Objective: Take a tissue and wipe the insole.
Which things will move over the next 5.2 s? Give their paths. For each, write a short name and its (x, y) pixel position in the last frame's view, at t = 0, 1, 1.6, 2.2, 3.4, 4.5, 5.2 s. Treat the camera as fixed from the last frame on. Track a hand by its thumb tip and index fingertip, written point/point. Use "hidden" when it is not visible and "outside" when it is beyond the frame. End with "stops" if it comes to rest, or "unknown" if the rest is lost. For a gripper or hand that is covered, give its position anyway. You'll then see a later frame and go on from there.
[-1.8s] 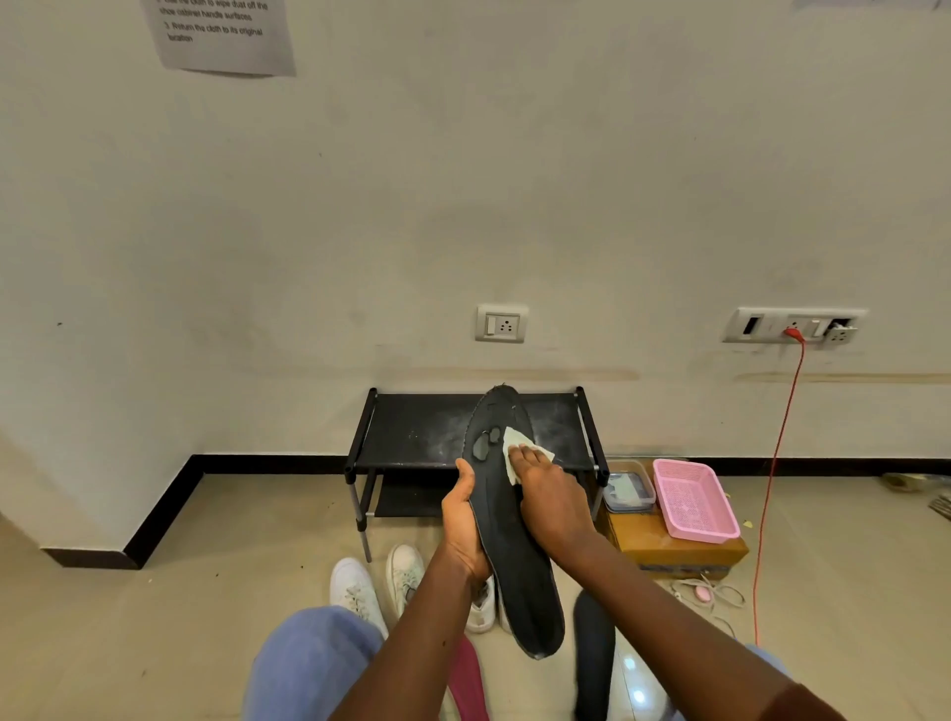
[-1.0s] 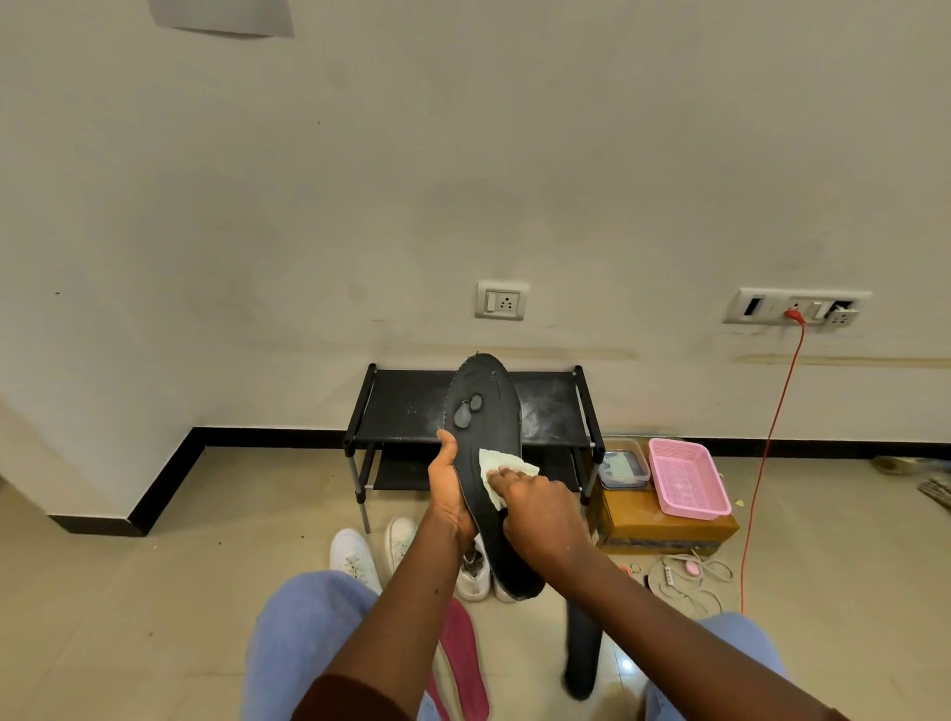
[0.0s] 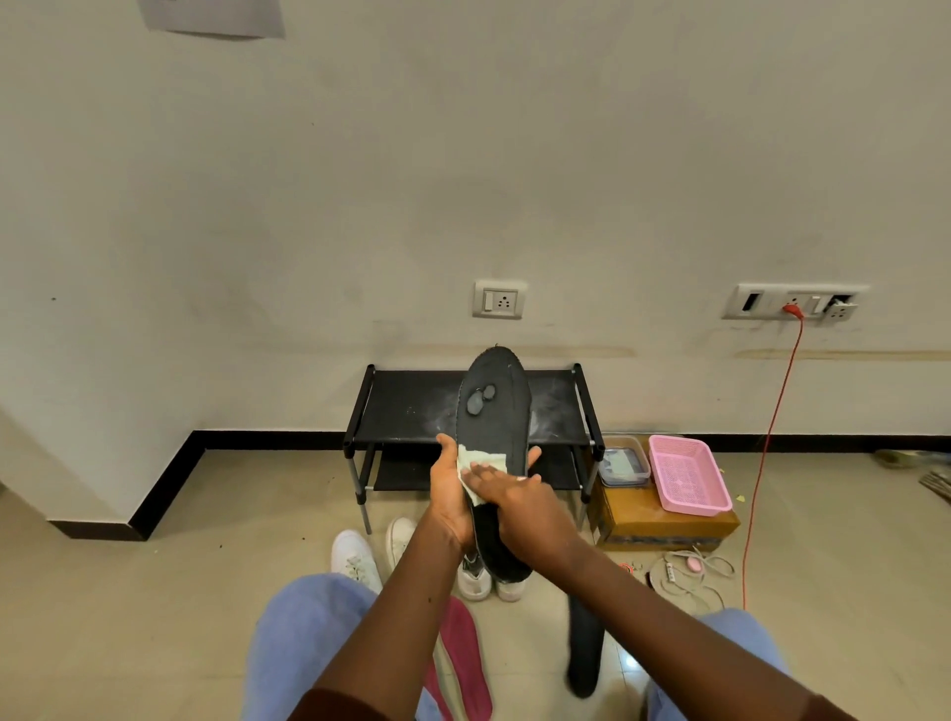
black insole with gray patches: (496, 462) (491, 461) (467, 435) (470, 435) (467, 432) (487, 492) (492, 511)
white tissue: (480, 470) (476, 446) (478, 499) (472, 448) (486, 468) (511, 464) (511, 475)
left hand: (452, 429)/(512, 440) (452, 437)/(508, 440) (426, 416)/(491, 412) (429, 420)/(497, 413) (428, 428)/(482, 423) (470, 448)/(508, 451) (468, 468)/(503, 464)
right hand: (496, 498)/(455, 459) (495, 459)/(459, 423) (508, 548)/(463, 518) (491, 472)/(455, 437) (502, 497)/(473, 464) (522, 484)/(497, 459) (519, 495)/(489, 457)

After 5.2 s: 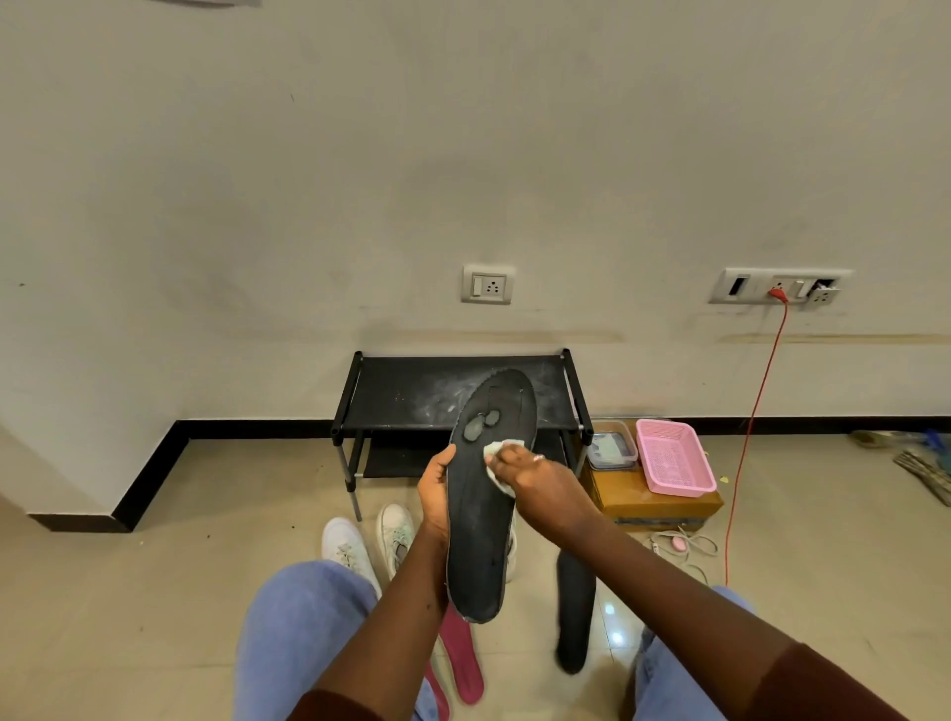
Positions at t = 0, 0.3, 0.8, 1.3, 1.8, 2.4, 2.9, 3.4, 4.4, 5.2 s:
black insole with gray patches: (483, 495) (484, 505) (484, 504) (496, 517) (501, 507) (507, 505) (508, 513) (501, 513) (499, 511) (517, 535)
white tissue: (501, 459) (505, 440) (464, 526) (526, 421) (490, 436) (504, 414) (532, 403) (495, 426) (507, 409) (482, 424)
left hand: (458, 453)/(493, 448) (478, 444)/(503, 448) (453, 437)/(505, 442) (499, 443)/(524, 448) (495, 436)/(527, 433) (500, 433)/(533, 430) (503, 447)/(537, 446) (503, 438)/(528, 439) (476, 427)/(530, 439) (456, 415)/(515, 426)
right hand: (509, 478)/(479, 441) (515, 451)/(496, 412) (480, 536)/(456, 518) (535, 426)/(523, 402) (503, 445)/(479, 411) (518, 426)/(498, 388) (545, 409)/(532, 388) (515, 435)/(483, 401) (517, 411)/(500, 389) (485, 428)/(472, 410)

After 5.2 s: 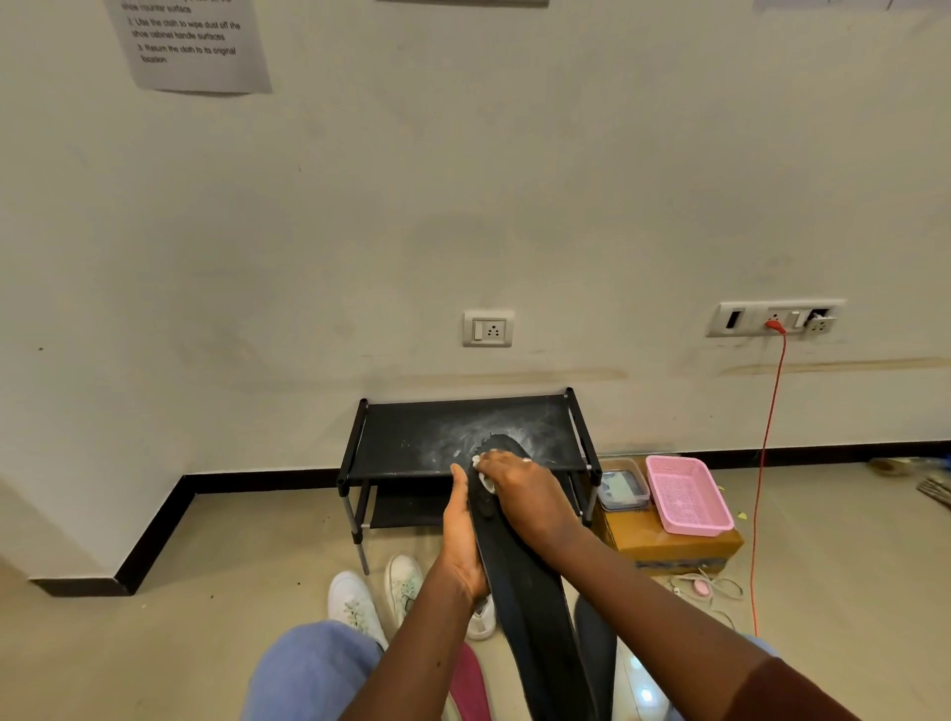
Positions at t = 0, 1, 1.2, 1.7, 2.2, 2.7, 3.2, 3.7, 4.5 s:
black insole with gray patches: (526, 587) (527, 595) (526, 587) (533, 591) (512, 567) (530, 554) (498, 528) (507, 527) (503, 510)
white tissue: (486, 471) (516, 472) (492, 499) (527, 456) (488, 528) (505, 482) (487, 562) (493, 475) (498, 499)
left hand: (459, 464)/(519, 473) (483, 471)/(541, 483) (464, 463)/(532, 485) (495, 477)/(551, 489) (461, 461)/(521, 476) (478, 481)/(535, 487) (447, 468)/(513, 475) (468, 479)/(528, 488) (469, 470)/(525, 481)
right hand: (489, 476)/(475, 458) (529, 469)/(510, 459) (505, 508)/(487, 495) (541, 459)/(524, 438) (505, 539)/(482, 522) (515, 482)/(497, 473) (506, 562)/(481, 560) (503, 471)/(482, 459) (507, 489)/(495, 490)

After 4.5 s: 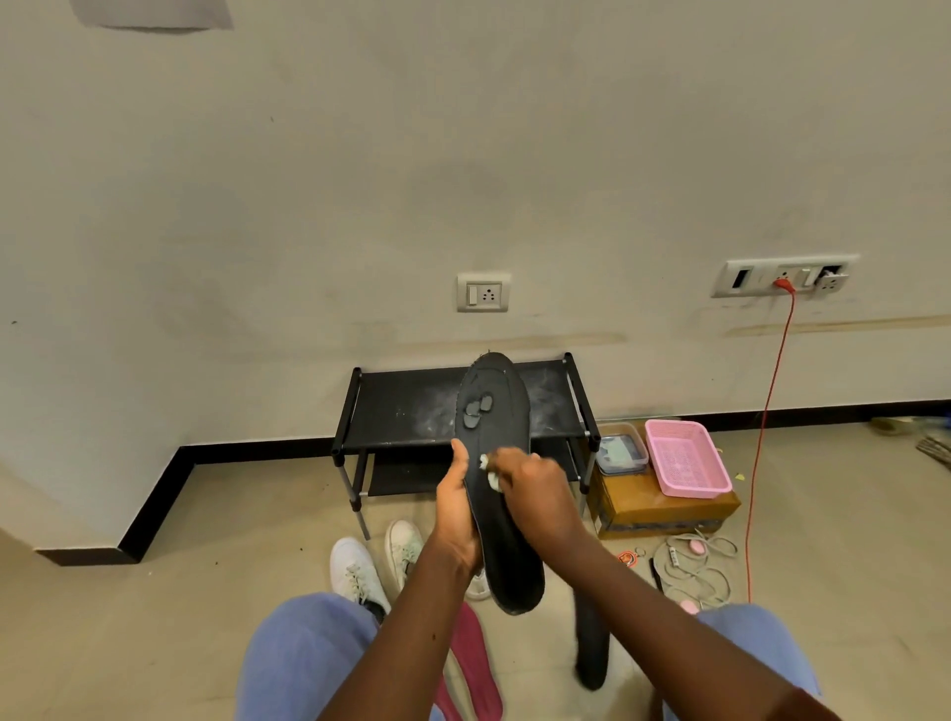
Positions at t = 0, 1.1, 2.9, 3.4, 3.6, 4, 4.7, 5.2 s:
black insole with gray patches: (498, 483) (545, 587) stops
white tissue: (492, 473) (562, 599) (492, 705) (505, 701) (508, 673) (519, 625) (513, 492) (511, 454)
pink insole: (474, 660) (474, 660) (472, 650) (487, 657) (486, 649) (485, 599) (508, 456) (508, 407)
left hand: (461, 443)/(520, 453) (525, 558)/(536, 577) (465, 679)/(461, 682) (484, 671)/(491, 675) (477, 648)/(496, 660) (477, 591)/(509, 599) (496, 448)/(541, 452) (490, 394)/(544, 406)
right hand: (501, 462)/(489, 463) (566, 595)/(560, 585) (496, 693)/(493, 684) (516, 696)/(504, 693) (523, 676)/(503, 670) (541, 635)/(509, 622) (516, 487)/(507, 471) (507, 443)/(491, 433)

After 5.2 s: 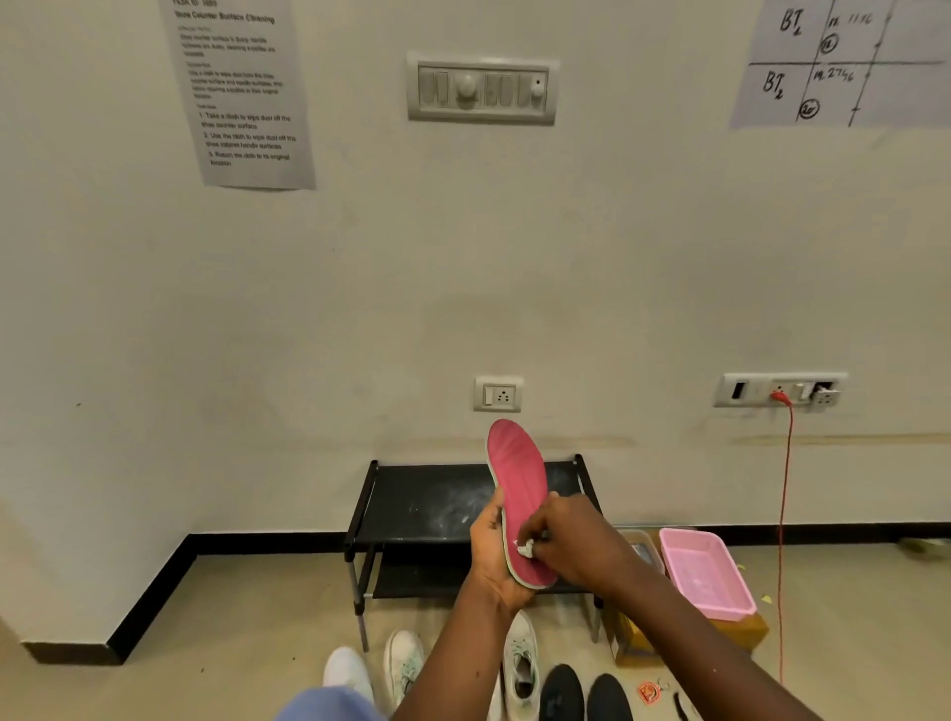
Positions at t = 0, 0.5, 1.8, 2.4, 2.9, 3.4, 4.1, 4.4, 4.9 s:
white tissue: (526, 547) (510, 544) (501, 509) (495, 544) (498, 494) (498, 523) (496, 578) (496, 545) (509, 545)
pink insole: (523, 502) (514, 489) (516, 489) (511, 499) (519, 499) (514, 505) (499, 510) (509, 509) (498, 502)
left hand: (507, 489)/(556, 502) (498, 476)/(550, 483) (498, 488)/(536, 485) (491, 491)/(537, 493) (498, 499)/(534, 494) (492, 496)/(534, 497) (473, 500)/(531, 511) (485, 498)/(531, 505) (490, 496)/(529, 506)
right hand: (522, 536)/(508, 527) (520, 534)/(498, 520) (509, 488)/(498, 485) (503, 532)/(491, 522) (505, 485)/(496, 479) (504, 507)/(498, 501) (508, 583)/(492, 583) (509, 535)/(486, 532) (518, 555)/(504, 549)

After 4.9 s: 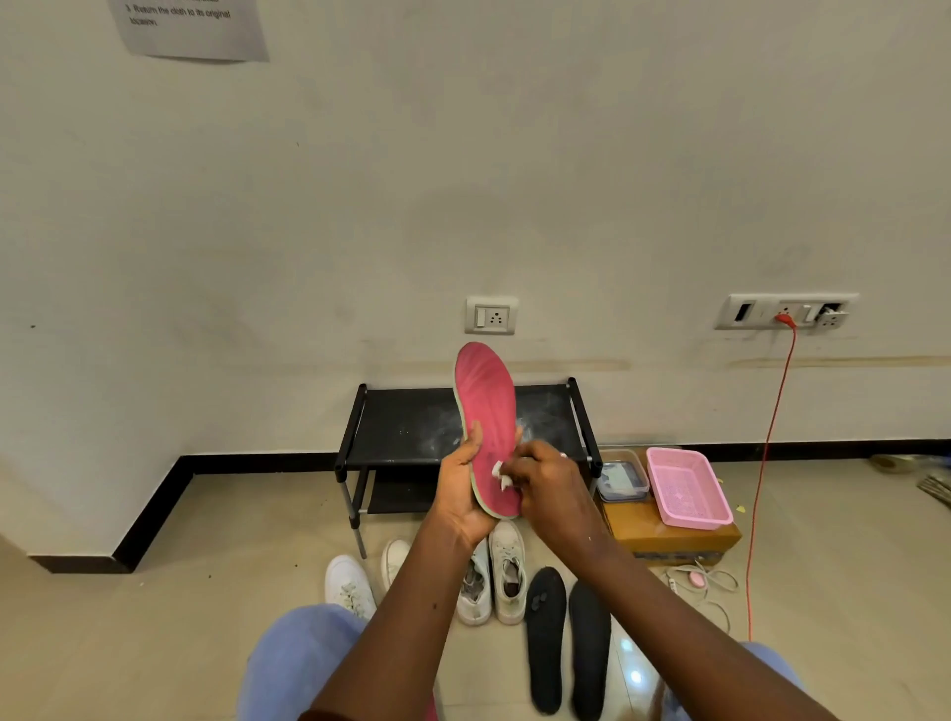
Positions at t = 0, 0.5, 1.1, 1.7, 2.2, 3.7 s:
white tissue: (502, 474) (493, 502) (491, 515) (503, 446) (507, 468) (532, 466)
pink insole: (490, 430) (472, 423) (465, 430) (502, 429) (504, 431) (503, 449)
left hand: (482, 424)/(523, 434) (461, 424)/(511, 421) (454, 422)/(506, 424) (488, 434)/(535, 433) (487, 434)/(535, 441) (541, 471)/(523, 448)
right hand: (511, 485)/(496, 479) (508, 506)/(486, 496) (505, 523)/(485, 520) (509, 437)/(502, 430) (515, 462)/(515, 451) (541, 462)/(541, 463)

